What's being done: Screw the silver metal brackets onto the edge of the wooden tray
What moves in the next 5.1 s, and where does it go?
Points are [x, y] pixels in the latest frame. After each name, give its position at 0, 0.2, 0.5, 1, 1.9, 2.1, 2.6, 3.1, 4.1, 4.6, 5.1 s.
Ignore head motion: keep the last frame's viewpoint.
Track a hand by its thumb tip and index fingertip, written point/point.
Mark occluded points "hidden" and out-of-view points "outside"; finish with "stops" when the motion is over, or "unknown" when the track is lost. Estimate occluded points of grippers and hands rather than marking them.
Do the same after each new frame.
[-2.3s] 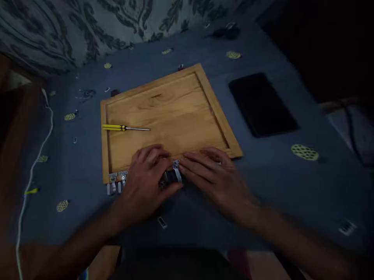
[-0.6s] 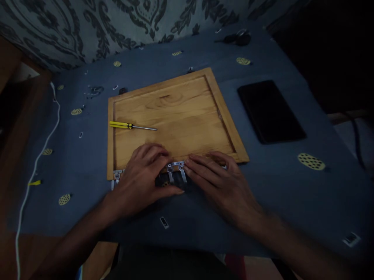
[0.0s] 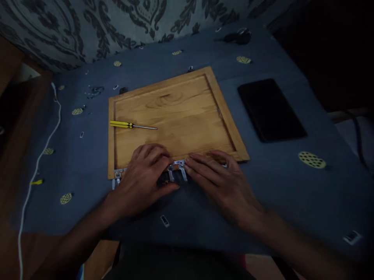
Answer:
left hand: [178, 183]/[173, 165] [178, 183]/[173, 166] [178, 183]/[174, 164] [170, 176]/[166, 155] [91, 116]/[85, 111] [94, 114]/[89, 110] [95, 115]/[91, 109] [124, 131]/[125, 131] [180, 161]/[174, 162] [182, 163]/[175, 165] [183, 163]/[174, 165]
right hand: [197, 174]/[181, 171] [197, 175]/[179, 171] [198, 175]/[178, 171] [197, 175]/[181, 171] [203, 167]/[180, 163] [202, 168]/[178, 163] [201, 170]/[177, 167] [198, 171]/[177, 168] stops

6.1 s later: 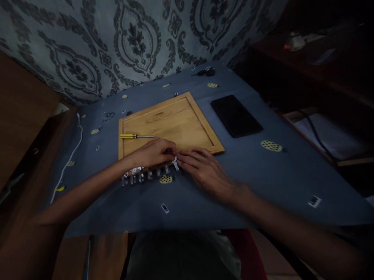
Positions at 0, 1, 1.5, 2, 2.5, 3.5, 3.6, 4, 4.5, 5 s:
left hand: [172, 158]/[172, 160] [173, 159]/[174, 159] [174, 158]/[173, 159] [174, 158]/[173, 158] [175, 158]/[172, 159] [175, 159]/[174, 159] [175, 159]/[174, 159] [177, 158]/[174, 159] [120, 132]/[123, 129] [126, 137]/[127, 134]

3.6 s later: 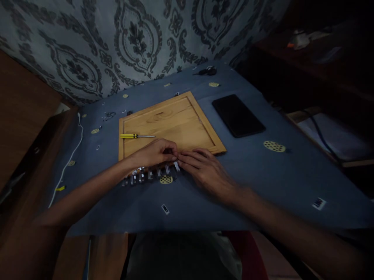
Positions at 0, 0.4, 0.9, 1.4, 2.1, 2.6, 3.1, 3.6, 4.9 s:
yellow-handled screwdriver: [136, 136] [136, 136] [136, 136] [135, 136] [124, 129] [141, 141] [159, 146] [158, 146] [162, 147]
left hand: [176, 159]/[174, 159] [178, 158]/[175, 159] [120, 132]/[123, 129] [126, 137]/[128, 133] [118, 123]/[116, 123] [139, 129]/[145, 127] [158, 138]/[163, 137] [158, 138]/[163, 137] [163, 142]/[168, 134]

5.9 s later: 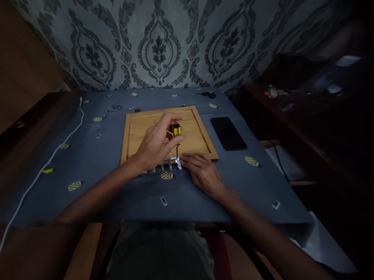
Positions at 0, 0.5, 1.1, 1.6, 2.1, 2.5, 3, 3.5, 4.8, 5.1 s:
left hand: [183, 135]/[181, 121] [184, 132]/[187, 125] [184, 129]/[188, 124] [185, 131]/[188, 125] [186, 133]/[191, 125] [182, 131]/[190, 125] [184, 133]/[191, 125] [181, 131]/[189, 123] [187, 132]/[193, 126] [189, 133]/[191, 126]

